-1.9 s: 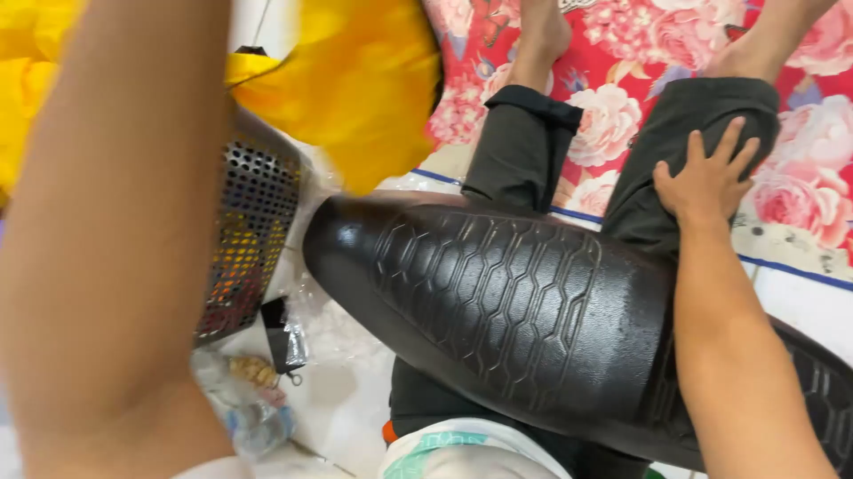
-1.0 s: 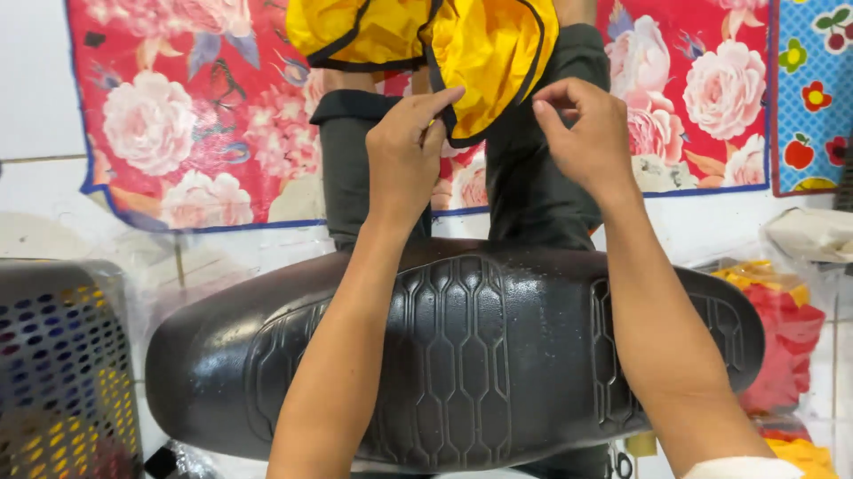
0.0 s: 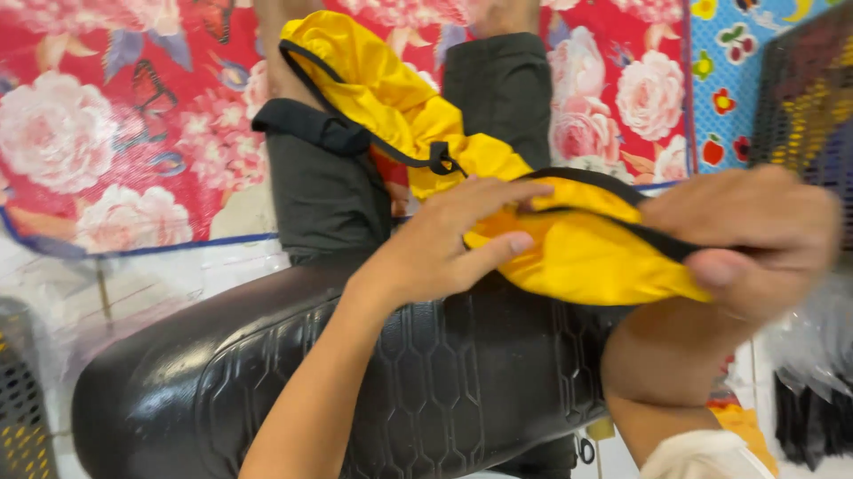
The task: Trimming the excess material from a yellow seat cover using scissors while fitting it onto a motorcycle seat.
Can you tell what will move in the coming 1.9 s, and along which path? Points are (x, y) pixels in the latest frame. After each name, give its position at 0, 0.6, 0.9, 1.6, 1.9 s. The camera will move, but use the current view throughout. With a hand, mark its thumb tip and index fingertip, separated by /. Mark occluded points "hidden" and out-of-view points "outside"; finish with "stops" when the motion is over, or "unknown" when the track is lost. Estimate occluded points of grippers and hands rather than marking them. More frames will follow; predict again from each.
yellow seat cover with black trim: (500, 186) (496, 230) (481, 232) (458, 246) (479, 240)
left hand: (520, 242)/(542, 191) (411, 208)/(406, 214) (416, 211)/(417, 214) (440, 215)/(469, 226) (438, 218)/(447, 232)
right hand: (701, 276)/(685, 282) (689, 158)/(697, 151) (666, 172)/(669, 151) (521, 202)/(528, 207) (580, 151)/(573, 174)

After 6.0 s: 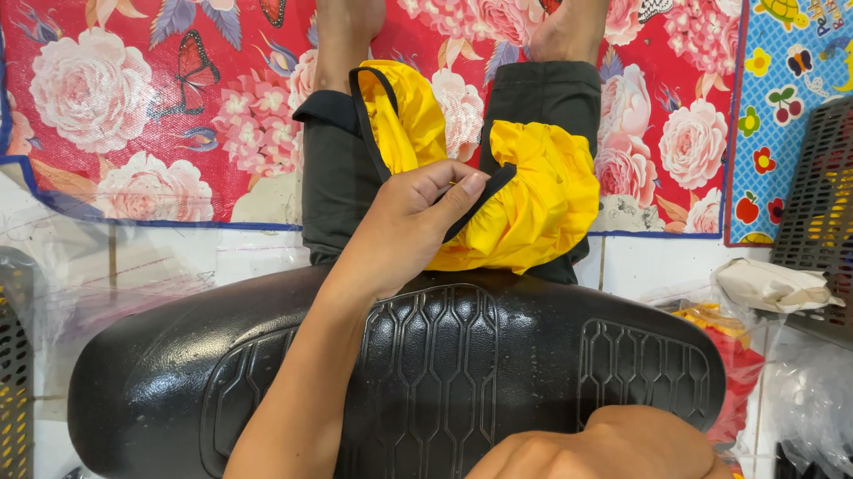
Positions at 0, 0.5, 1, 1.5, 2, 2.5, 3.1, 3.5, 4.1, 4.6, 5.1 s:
yellow seat cover with black trim: (500, 206) (497, 206) (504, 197) (507, 198) (504, 171) (505, 187) (510, 188) (507, 203) (506, 212) stops
left hand: (476, 188)/(489, 193) (474, 187)/(495, 185) (478, 202)/(493, 180) (486, 233)/(495, 194) (489, 260)/(505, 221) (475, 230)/(496, 201) (492, 214)/(499, 167) (481, 197)/(481, 186) (477, 247)/(504, 214) (482, 263)/(507, 202) (488, 256)/(505, 204)

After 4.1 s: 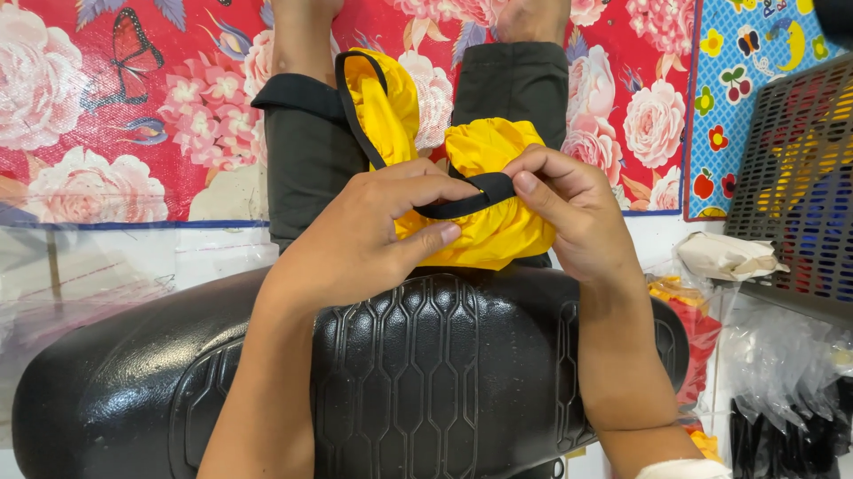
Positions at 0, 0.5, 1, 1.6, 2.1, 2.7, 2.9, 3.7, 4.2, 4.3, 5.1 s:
yellow seat cover with black trim: (473, 200) (469, 195) (469, 196) (461, 203) (462, 208) (452, 201) (451, 199) (466, 190) (498, 180) (499, 178) (460, 194)
left hand: (446, 237)/(472, 202) (451, 253)/(475, 190) (457, 246)/(472, 191) (429, 220)/(457, 188) (431, 207)/(461, 178) (414, 199)/(426, 174) (416, 197)/(429, 176) (430, 206)/(447, 174) (434, 236)/(437, 228) (429, 219)/(435, 211) (439, 204)/(449, 181)
right hand: (519, 181)/(505, 182) (527, 179)/(521, 163) (493, 226)/(492, 209) (530, 190)/(521, 193) (545, 179)/(528, 185) (588, 154)/(568, 161) (604, 140)/(590, 145) (624, 116)/(609, 110) (703, 105)/(688, 99) (700, 103)/(685, 98) (504, 198)/(464, 183)

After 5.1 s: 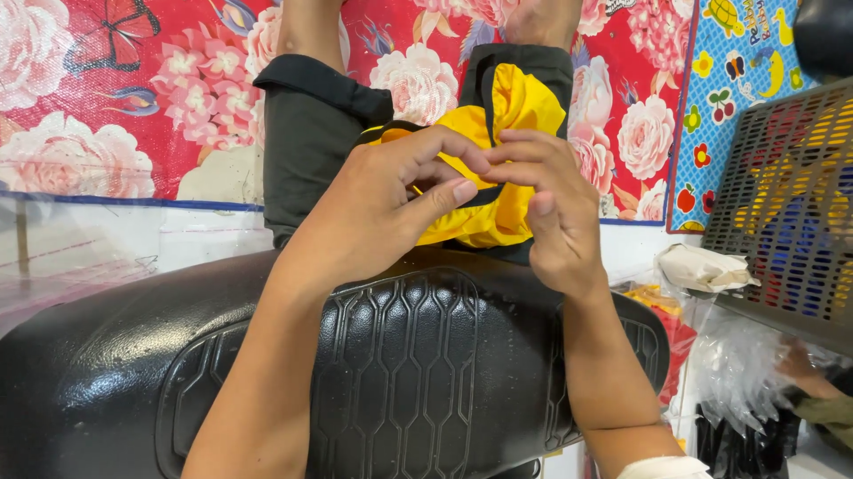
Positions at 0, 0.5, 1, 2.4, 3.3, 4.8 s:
yellow seat cover with black trim: (486, 186) (495, 173) (495, 173) (519, 168) (562, 161) (490, 142)
left hand: (464, 195)/(476, 172) (471, 219)/(468, 183) (454, 211)/(481, 168) (468, 208)/(481, 182) (475, 167)/(479, 151) (487, 174)/(481, 164)
right hand: (532, 194)/(485, 177) (516, 202)/(527, 200) (562, 182)/(562, 186) (682, 119)/(662, 120) (734, 146)/(722, 142) (503, 181)/(519, 188)

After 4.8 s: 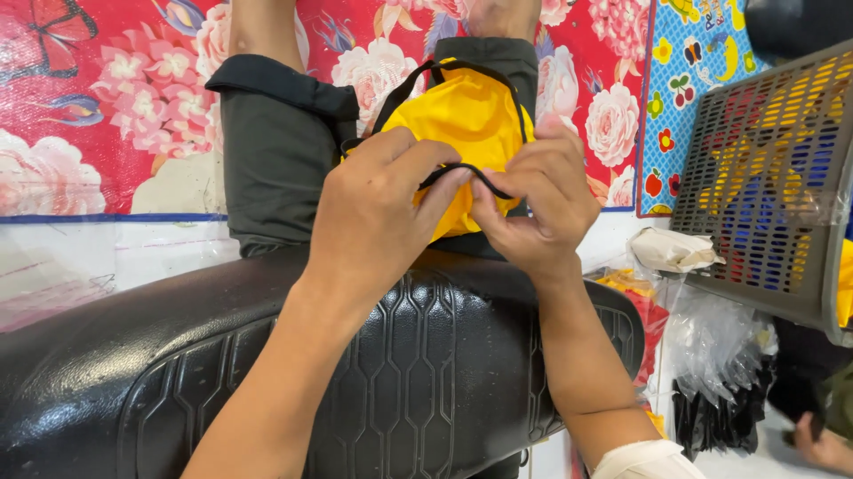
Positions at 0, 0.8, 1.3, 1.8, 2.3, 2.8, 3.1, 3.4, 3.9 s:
yellow seat cover with black trim: (460, 140) (464, 143) (479, 149) (470, 154) (480, 139) (522, 161) (514, 169) (487, 169) (477, 172)
left hand: (457, 172)/(451, 163) (461, 168)/(459, 152) (471, 168)/(473, 152) (480, 186)/(494, 177) (496, 197)/(535, 160) (486, 221)/(505, 191) (482, 204)/(485, 194) (442, 157)/(446, 154) (445, 194)/(459, 160)
right hand: (475, 178)/(491, 185) (456, 203)/(474, 219) (477, 197)/(501, 212) (553, 165)/(546, 172) (584, 149)/(581, 160) (645, 147)/(635, 156) (659, 144)/(650, 153) (611, 145)/(602, 153) (565, 150)/(577, 115)

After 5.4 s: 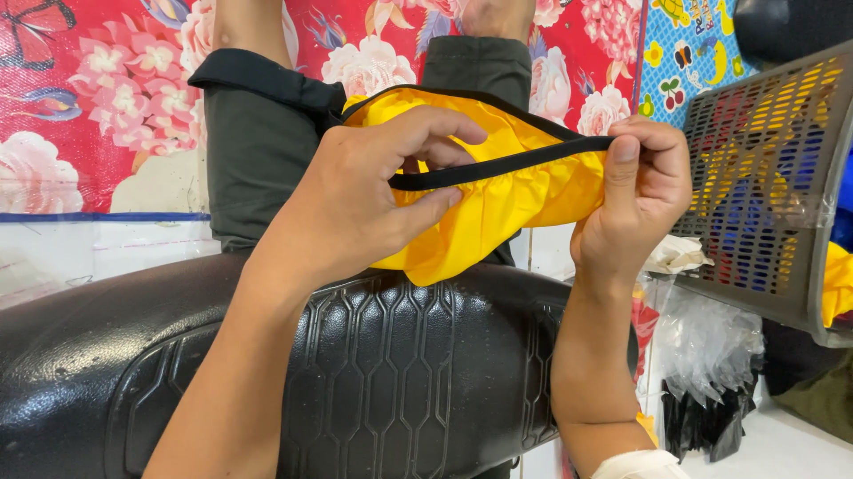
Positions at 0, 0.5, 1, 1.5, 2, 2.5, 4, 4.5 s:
yellow seat cover with black trim: (480, 180) (484, 179) (492, 172) (452, 185) (452, 193) (468, 176) (409, 178) (395, 174)
left hand: (448, 204)/(467, 143) (444, 190)/(450, 159) (433, 188)/(433, 166) (446, 204)/(452, 172) (447, 189)/(450, 191) (471, 212)/(466, 188) (478, 217)/(476, 185) (471, 221)/(475, 185)
right hand: (622, 137)/(623, 138) (669, 144)/(664, 147) (704, 136)/(689, 138) (550, 152)/(565, 113) (521, 178)/(526, 188) (596, 147)/(587, 155) (452, 205)/(467, 169) (502, 186)/(506, 171)

